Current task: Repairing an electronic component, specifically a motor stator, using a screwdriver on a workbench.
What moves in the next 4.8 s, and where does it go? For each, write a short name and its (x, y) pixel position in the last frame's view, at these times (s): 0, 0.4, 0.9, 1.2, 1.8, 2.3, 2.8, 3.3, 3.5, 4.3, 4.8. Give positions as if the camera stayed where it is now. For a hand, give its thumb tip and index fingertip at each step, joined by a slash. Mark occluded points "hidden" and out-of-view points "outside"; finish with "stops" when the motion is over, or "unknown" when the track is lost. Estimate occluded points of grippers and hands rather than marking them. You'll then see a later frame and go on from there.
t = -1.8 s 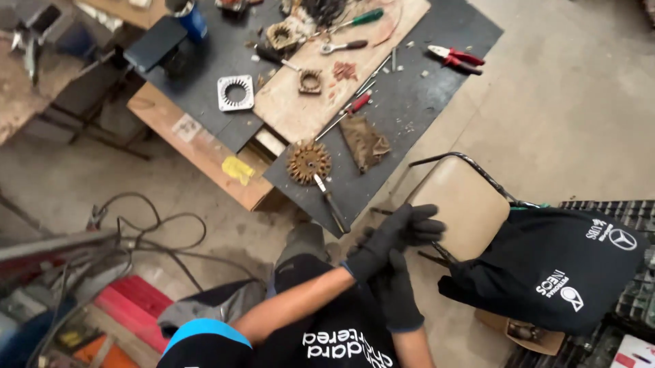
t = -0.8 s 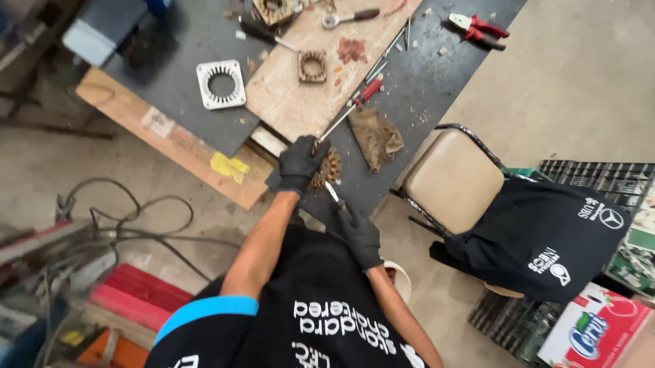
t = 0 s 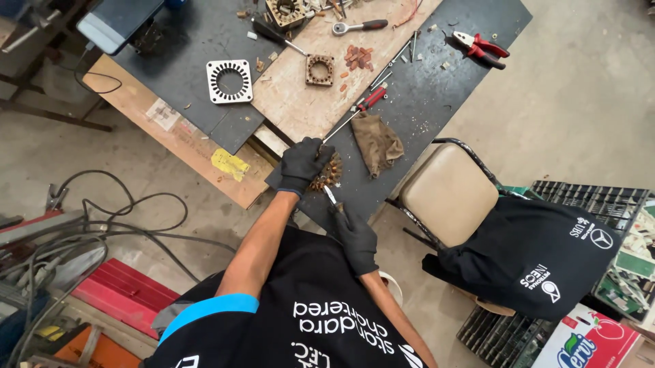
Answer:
dark-handled cutting pliers: (335, 203) (333, 204) (332, 205) (329, 205) (324, 210) (319, 211) (337, 199) (336, 202) (335, 199) (341, 204) (337, 202)
left hand: (331, 150)/(320, 147) (331, 150)/(320, 147) (329, 149)/(319, 147) (329, 150)/(319, 146) (330, 146)/(318, 146) (326, 146)/(315, 147) (321, 138)/(309, 146) (322, 137)/(310, 143) (321, 136)/(308, 144) (321, 138)/(309, 145) (330, 144)/(317, 147)
right hand: (338, 213)/(346, 200) (335, 215)/(345, 202) (333, 214)/(341, 202) (330, 216)/(336, 207) (322, 218)/(334, 211) (320, 220)/(333, 210) (331, 206)/(342, 198) (331, 220)/(333, 226) (335, 201)/(343, 206) (340, 218)/(349, 208) (333, 207)/(344, 203)

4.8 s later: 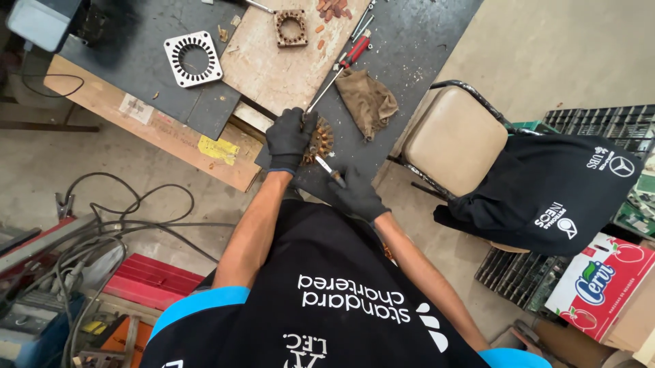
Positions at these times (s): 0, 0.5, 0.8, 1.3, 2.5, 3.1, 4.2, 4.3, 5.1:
dark-handled cutting pliers: (333, 174) (326, 175) (326, 176) (322, 183) (331, 171) (373, 185) (367, 193) (367, 190) (362, 197)
left hand: (314, 114)/(301, 120) (315, 114)/(301, 119) (314, 113)/(299, 120) (313, 112)/(298, 120) (312, 105)/(300, 119) (315, 105)/(301, 119) (277, 103)/(294, 108) (271, 109)/(289, 113) (257, 132)/(290, 130)
right hand: (328, 181)/(340, 175) (324, 188)/(338, 176) (325, 189)/(337, 174) (325, 193)/(335, 180) (325, 177)/(332, 172) (357, 198)/(356, 192) (356, 209)/(360, 189) (355, 210)/(359, 191) (357, 215)/(358, 205)

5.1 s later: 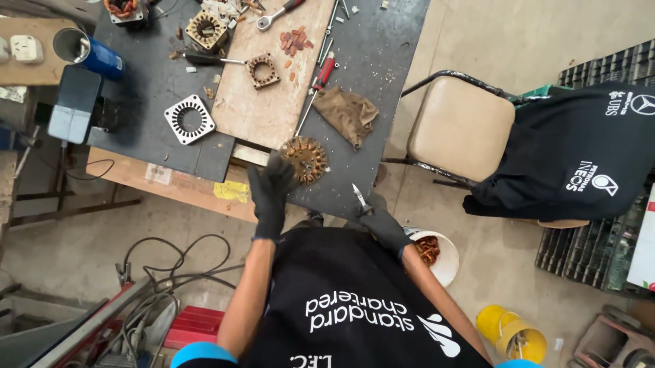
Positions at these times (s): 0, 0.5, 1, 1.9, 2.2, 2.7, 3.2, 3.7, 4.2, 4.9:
dark-handled cutting pliers: (362, 202) (364, 197) (360, 202) (346, 185) (352, 186) (349, 186) (325, 166) (325, 166) (332, 173) (336, 188)
left hand: (248, 165)/(279, 157) (241, 157)/(269, 151) (259, 152)/(283, 159) (291, 175)/(273, 155) (280, 156)/(272, 141) (286, 122)/(289, 118) (290, 137)/(292, 127) (288, 141)/(295, 128) (295, 143)/(297, 132) (304, 140)/(300, 135)
right hand: (360, 221)/(362, 212) (362, 215)/(368, 195) (349, 213)/(354, 195) (346, 199)/(356, 192) (349, 208)/(352, 191) (350, 207)/(347, 193) (336, 179)/(339, 184) (337, 179)/(343, 184) (338, 184)/(340, 188) (340, 209)/(336, 193)

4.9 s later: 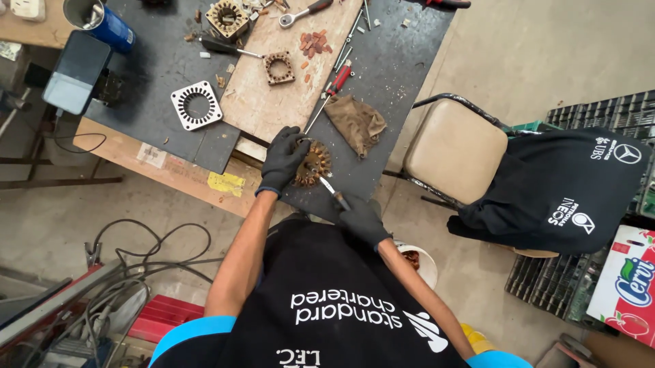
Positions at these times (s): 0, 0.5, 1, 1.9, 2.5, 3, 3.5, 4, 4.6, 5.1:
left hand: (310, 143)/(306, 136) (309, 143)/(305, 137) (306, 142)/(304, 135) (305, 141)/(304, 136) (319, 128)/(303, 106) (313, 110)/(301, 99) (325, 125)/(318, 106) (325, 123)/(320, 99) stops
right hand: (337, 215)/(334, 199) (337, 214)/(334, 203) (336, 209)/(339, 201) (333, 202)/(341, 198) (328, 202)/(341, 200) (327, 202)/(341, 198) (328, 201)/(340, 200) (329, 191)/(342, 191) (331, 202)/(340, 191) (329, 201)/(337, 193)

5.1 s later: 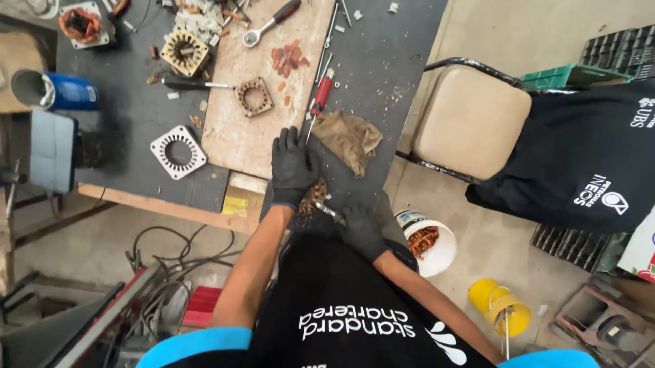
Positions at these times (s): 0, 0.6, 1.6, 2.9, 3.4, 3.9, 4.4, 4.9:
left hand: (314, 155)/(307, 127) (314, 157)/(310, 131) (315, 156)/(308, 130) (320, 163)/(310, 165) stops

